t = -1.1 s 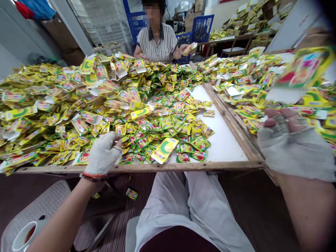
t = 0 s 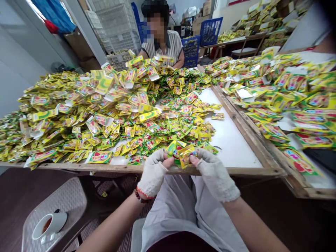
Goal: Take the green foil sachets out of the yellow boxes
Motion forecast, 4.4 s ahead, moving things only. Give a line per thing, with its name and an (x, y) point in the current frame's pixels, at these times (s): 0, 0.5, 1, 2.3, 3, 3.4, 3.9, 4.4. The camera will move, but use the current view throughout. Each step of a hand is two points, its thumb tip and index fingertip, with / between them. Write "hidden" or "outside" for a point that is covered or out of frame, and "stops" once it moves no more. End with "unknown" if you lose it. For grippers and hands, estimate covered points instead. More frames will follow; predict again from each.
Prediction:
yellow printed box: (174, 149) (174, 149) (176, 149) (183, 171) (189, 177) (192, 179) (189, 179) hidden
bunch of green-yellow foil sachets: (186, 155) (188, 160) (205, 163) (204, 170) (197, 171) hidden hidden hidden
left hand: (173, 159)/(169, 161) (187, 165)/(185, 156) (186, 158)/(177, 146) (182, 180)/(181, 161) (185, 180)/(185, 164) (189, 188)/(191, 166) (191, 180)/(186, 173) (156, 153)/(153, 150)
right hand: (191, 156)/(188, 157) (193, 163)/(193, 160) (201, 163)/(200, 158) (201, 167)/(201, 164) (201, 175)/(197, 173) (197, 183)/(191, 188) (199, 178)/(203, 194) unknown

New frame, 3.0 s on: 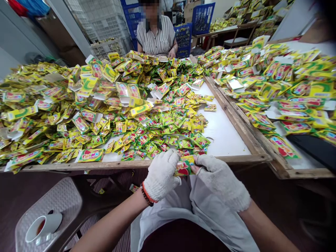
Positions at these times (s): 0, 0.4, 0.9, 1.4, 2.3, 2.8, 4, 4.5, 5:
yellow printed box: hidden hidden hidden hidden hidden hidden (172, 140) (179, 149) (183, 152)
bunch of green-yellow foil sachets: hidden hidden hidden hidden (203, 140) (207, 135) (200, 141) (199, 147) (197, 149)
left hand: (179, 172)/(179, 156) (183, 178)/(184, 157) (184, 171)/(179, 165) (149, 147)/(146, 144) (195, 123)/(199, 118) (200, 126)/(197, 128) (171, 137)/(168, 132) (179, 159)/(179, 140) (182, 163)/(183, 144)
right hand: (194, 166)/(191, 164) (190, 173)/(185, 179) (192, 169)/(196, 183) unknown

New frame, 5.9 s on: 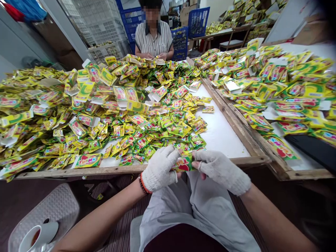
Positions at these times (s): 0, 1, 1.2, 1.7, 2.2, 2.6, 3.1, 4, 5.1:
yellow printed box: (183, 163) (196, 137) (304, 61) hidden hidden hidden hidden hidden hidden
bunch of green-yellow foil sachets: hidden hidden hidden (200, 128) (189, 146) (187, 146) (196, 142) (196, 150) (191, 151)
left hand: (178, 172)/(182, 151) (177, 153)/(172, 139) (162, 128)/(162, 128) (174, 132)/(175, 129) (182, 140)/(185, 142) (189, 149)/(188, 142) (156, 123)/(160, 114) (166, 163)/(168, 147) (173, 163)/(174, 148)
right hand: (194, 163)/(192, 167) (211, 137)/(215, 143) (240, 106)/(236, 104) (200, 130)/(202, 126) (195, 144)/(195, 144) (193, 144)/(192, 144) (192, 142)/(193, 140) (192, 149)/(193, 144) (195, 150)/(193, 143)

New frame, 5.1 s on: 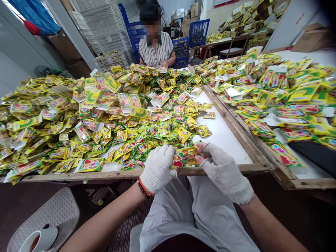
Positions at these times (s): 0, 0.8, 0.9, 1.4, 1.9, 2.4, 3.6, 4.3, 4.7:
yellow printed box: (177, 160) (181, 169) (179, 173) (183, 165) hidden hidden hidden hidden hidden
bunch of green-yellow foil sachets: hidden hidden hidden hidden hidden (178, 156) (179, 150) (181, 150) (193, 143)
left hand: (174, 168)/(175, 153) (185, 171)/(179, 160) (183, 172)/(178, 166) (164, 161)/(164, 151) (131, 146)/(132, 146) (179, 152)/(173, 158) (176, 148)/(172, 145) (180, 150)/(173, 148) (158, 122)/(160, 118)
right hand: (196, 155)/(194, 148) (190, 170)/(191, 177) (186, 175)/(186, 181) (193, 158)/(194, 163) (214, 136)/(213, 135) (181, 153)/(184, 161) (200, 134)/(205, 132) (186, 148)/(189, 144) (187, 143)/(189, 141)

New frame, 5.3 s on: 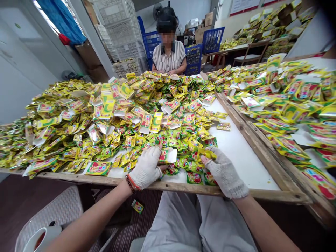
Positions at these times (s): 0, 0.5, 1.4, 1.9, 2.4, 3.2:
yellow printed box: (165, 155) (175, 172) (187, 180) (190, 181) (195, 187) (193, 186)
bunch of green-yellow foil sachets: (206, 155) (199, 171) (201, 177) hidden hidden hidden
left hand: (163, 162)/(162, 147) (174, 180)/(171, 164) (184, 185)/(184, 168) (185, 189)/(186, 168) (191, 191)/(195, 168) (199, 193)/(188, 172)
right hand: (201, 156)/(201, 151) (196, 170)/(196, 162) (200, 175)/(204, 180) (202, 177)/(207, 184) (198, 196)/(191, 198) (198, 193)/(195, 202)

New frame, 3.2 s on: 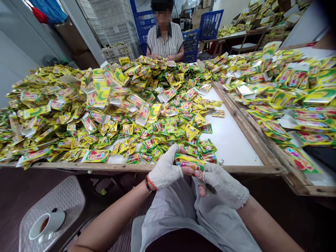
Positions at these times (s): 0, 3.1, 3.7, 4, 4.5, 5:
bunch of green-yellow foil sachets: hidden hidden (199, 142) (189, 147) (192, 147) (196, 145)
left hand: (195, 170)/(185, 154) (172, 135)/(168, 131) (176, 136)/(172, 134) (186, 149)/(185, 144) (187, 147)/(184, 147) (142, 117)/(151, 117)
right hand: (194, 170)/(192, 178) (197, 121)/(198, 120) (198, 141)/(201, 141) (193, 144)/(193, 146) (190, 146)/(189, 142) (192, 144)/(191, 140)

